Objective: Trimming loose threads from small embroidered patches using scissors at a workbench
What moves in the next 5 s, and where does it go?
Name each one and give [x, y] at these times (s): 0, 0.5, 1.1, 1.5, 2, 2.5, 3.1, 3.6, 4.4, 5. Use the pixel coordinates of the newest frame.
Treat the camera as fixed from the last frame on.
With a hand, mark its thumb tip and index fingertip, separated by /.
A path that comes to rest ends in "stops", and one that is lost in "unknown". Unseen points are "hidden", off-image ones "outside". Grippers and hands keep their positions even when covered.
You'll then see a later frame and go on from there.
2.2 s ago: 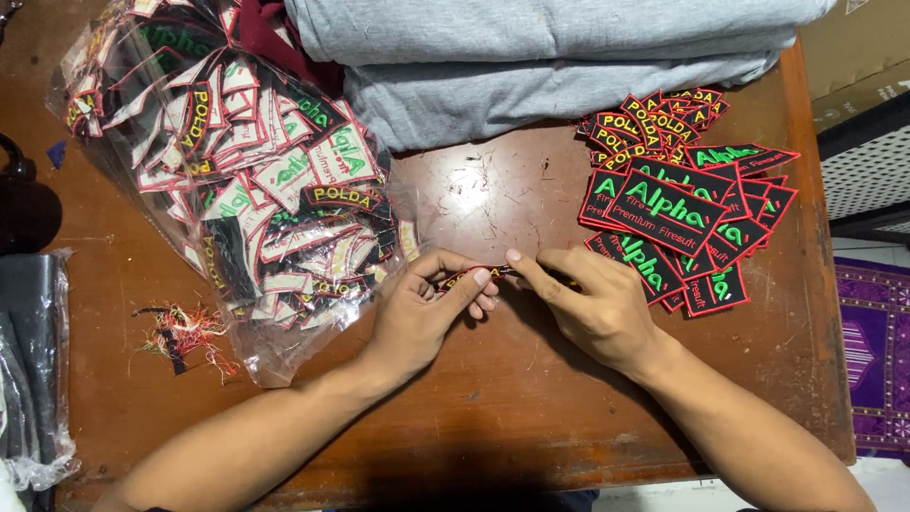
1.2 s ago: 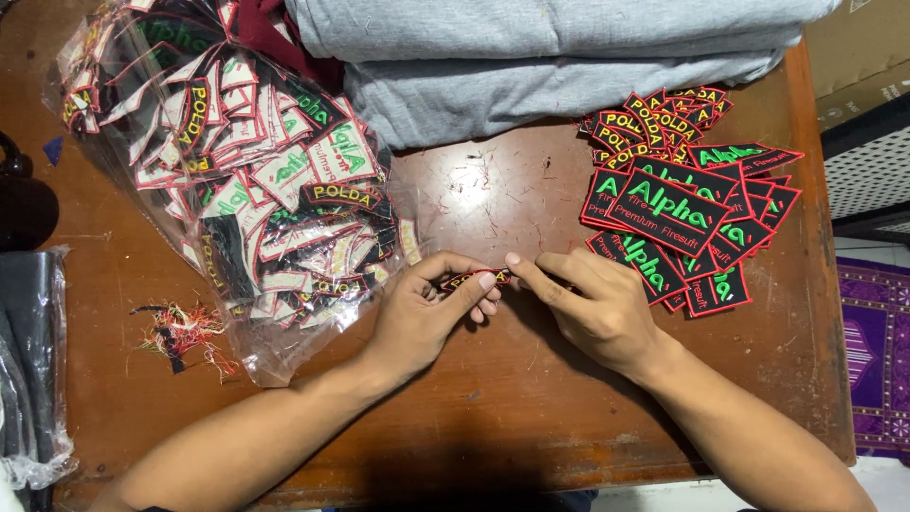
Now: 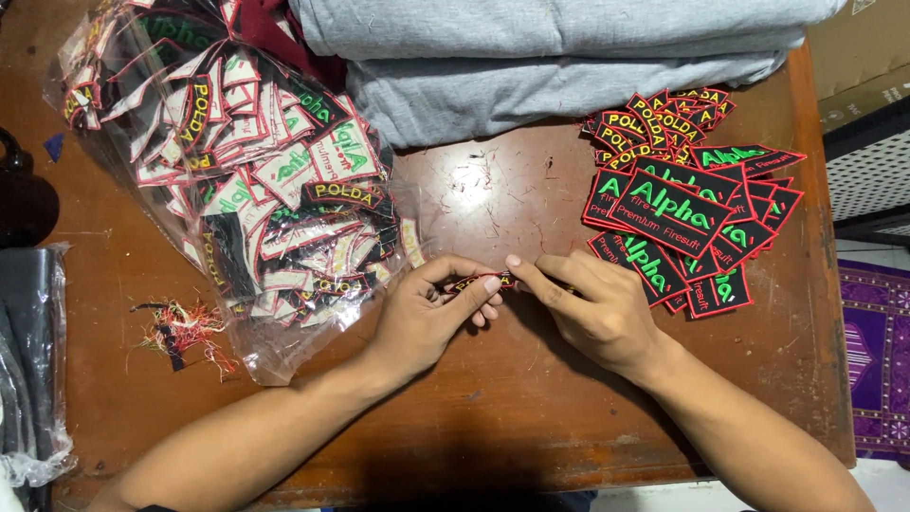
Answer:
right hand: [534, 279]/[511, 269] [555, 260]/[537, 231] [522, 300]/[520, 302] [529, 287]/[526, 291] [531, 292]/[528, 296] [533, 290]/[530, 292] [534, 278]/[528, 238] [533, 281]/[515, 253] [531, 286]/[510, 261] [526, 286]/[507, 270]

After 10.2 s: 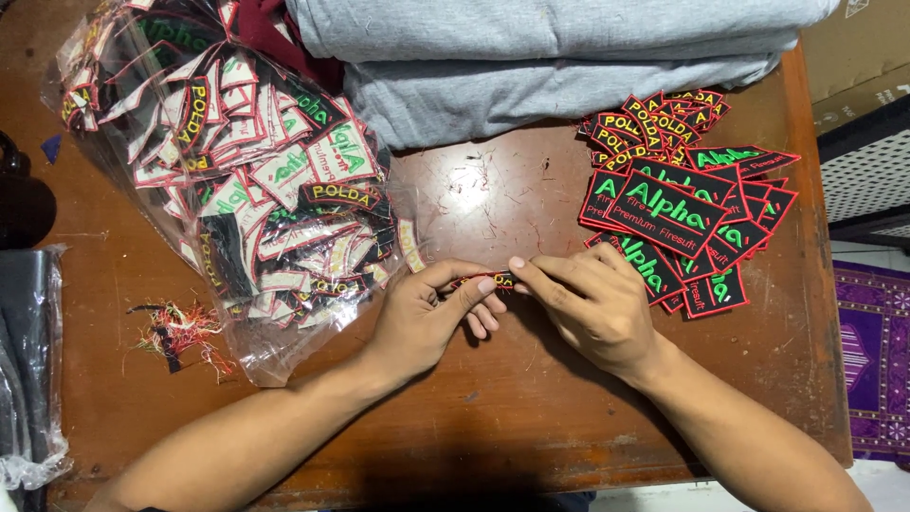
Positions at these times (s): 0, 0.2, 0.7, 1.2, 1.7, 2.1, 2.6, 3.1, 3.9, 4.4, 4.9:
yellow-handled thread snips: [540, 282] [540, 282] [540, 283] [541, 283] [542, 282] [541, 282] [540, 283] [539, 283] [550, 272] [560, 275] [555, 295]
right hand: [528, 279]/[509, 265] [529, 280]/[509, 267] [527, 281]/[507, 268] [527, 283]/[509, 269] [528, 279]/[511, 265] [530, 279]/[511, 265] [529, 280]/[509, 266] [529, 280]/[509, 269] [535, 271]/[523, 256] [522, 275]/[517, 269] [522, 299]/[516, 295]

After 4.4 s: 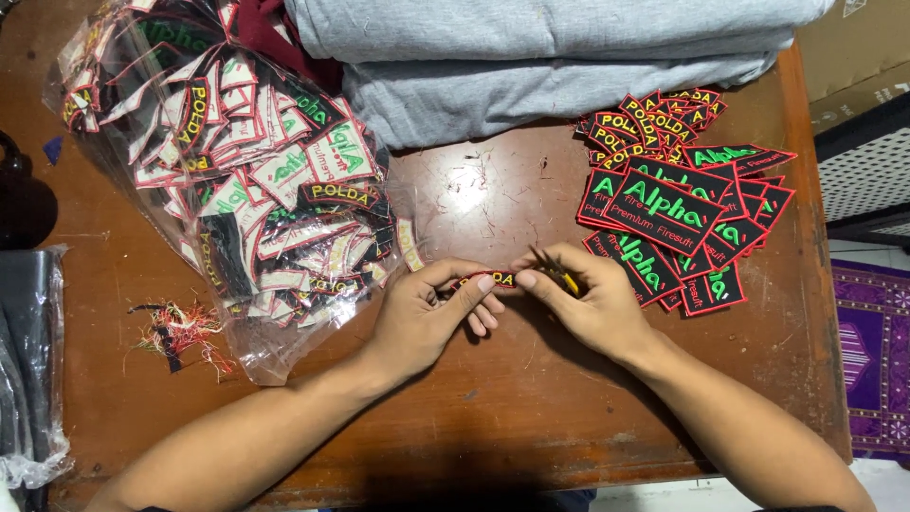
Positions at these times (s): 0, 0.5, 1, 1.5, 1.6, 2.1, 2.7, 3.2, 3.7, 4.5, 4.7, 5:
small curved black POLDA patch with red border: [486, 277] [482, 290] [483, 287] [499, 290] [502, 295] [509, 315] [503, 300] [509, 304] [503, 301] [507, 301] [500, 291] [489, 280]
yellow-handled thread snips: [557, 273] [552, 293] [553, 292] [561, 279] [559, 284] [547, 287] [561, 270] [553, 279] [554, 284] [550, 288] [552, 278] [547, 277]
left hand: [491, 282]/[499, 274] [496, 288]/[501, 288] [488, 290]/[504, 280] [496, 294]/[506, 285] [495, 290]/[506, 277] [513, 311]/[520, 296] [499, 294]/[500, 278] [514, 309]/[519, 278] [498, 299]/[500, 284] [503, 294]/[509, 283] [492, 285]/[496, 272] [483, 276]/[484, 263]
right hand: [519, 274]/[514, 268] [520, 297]/[513, 293] [523, 298]/[514, 292] [531, 279]/[528, 296] [527, 286]/[526, 302] [513, 295]/[517, 303] [541, 273]/[526, 273] [524, 283]/[527, 305] [514, 297]/[511, 288] [513, 294]/[506, 287] [526, 284]/[522, 267] [530, 283]/[532, 245]

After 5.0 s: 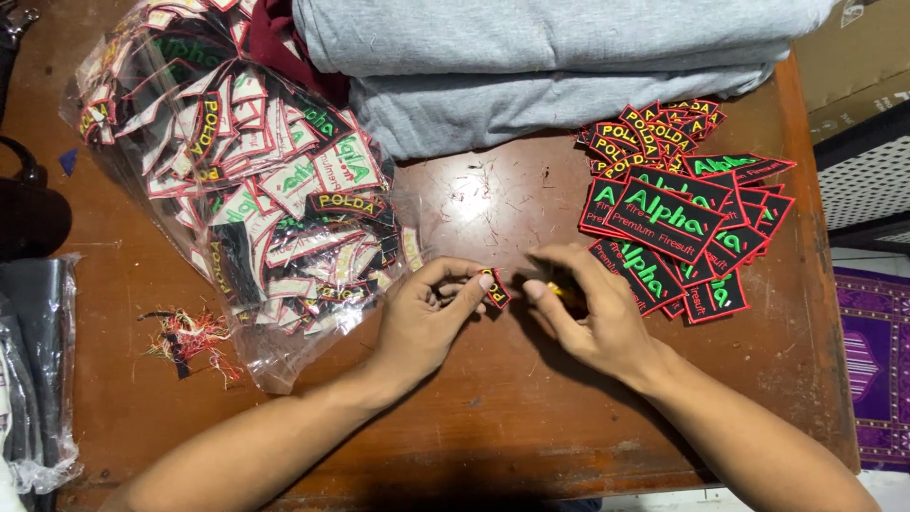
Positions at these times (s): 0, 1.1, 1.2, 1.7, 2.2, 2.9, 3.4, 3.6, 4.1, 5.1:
yellow-handled thread snips: [549, 283] [526, 284] [526, 284] [524, 284] [537, 287] [528, 286] stops
right hand: [532, 288]/[534, 251] [519, 287]/[511, 280] [523, 287]/[513, 280] [520, 287]/[510, 277] stops

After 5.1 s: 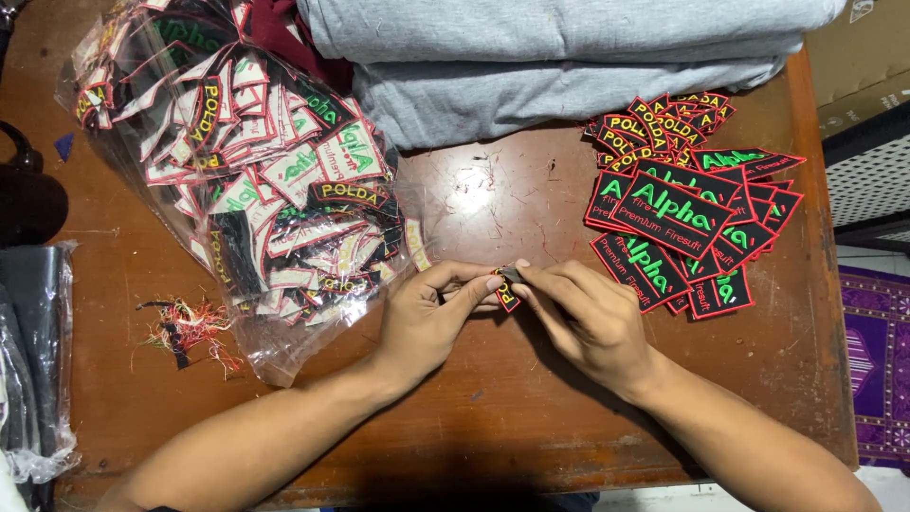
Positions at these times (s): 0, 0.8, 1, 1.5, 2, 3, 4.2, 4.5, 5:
small curved black POLDA patch with red border: [503, 289] [502, 278] [508, 286] [516, 307] [516, 305] [510, 298] [515, 290] [513, 287] [501, 275]
yellow-handled thread snips: [533, 283] [565, 270] [569, 282] [580, 275] [583, 278] [580, 284] [570, 275] [576, 269] [553, 277]
left hand: [495, 281]/[498, 267] [494, 273]/[496, 256] [506, 280]/[507, 262] [510, 295]/[509, 277] [503, 283]/[511, 285] [512, 295]/[512, 273] [505, 288]/[504, 269] [501, 285]/[505, 263] [491, 272]/[497, 256]
right hand: [524, 285]/[514, 273] [558, 276]/[554, 251] [543, 277]/[540, 245] [527, 281]/[530, 257] [538, 273]/[538, 257] [531, 274]/[532, 256] [527, 275]/[527, 275] [534, 265]/[532, 273] [531, 278]/[530, 247]

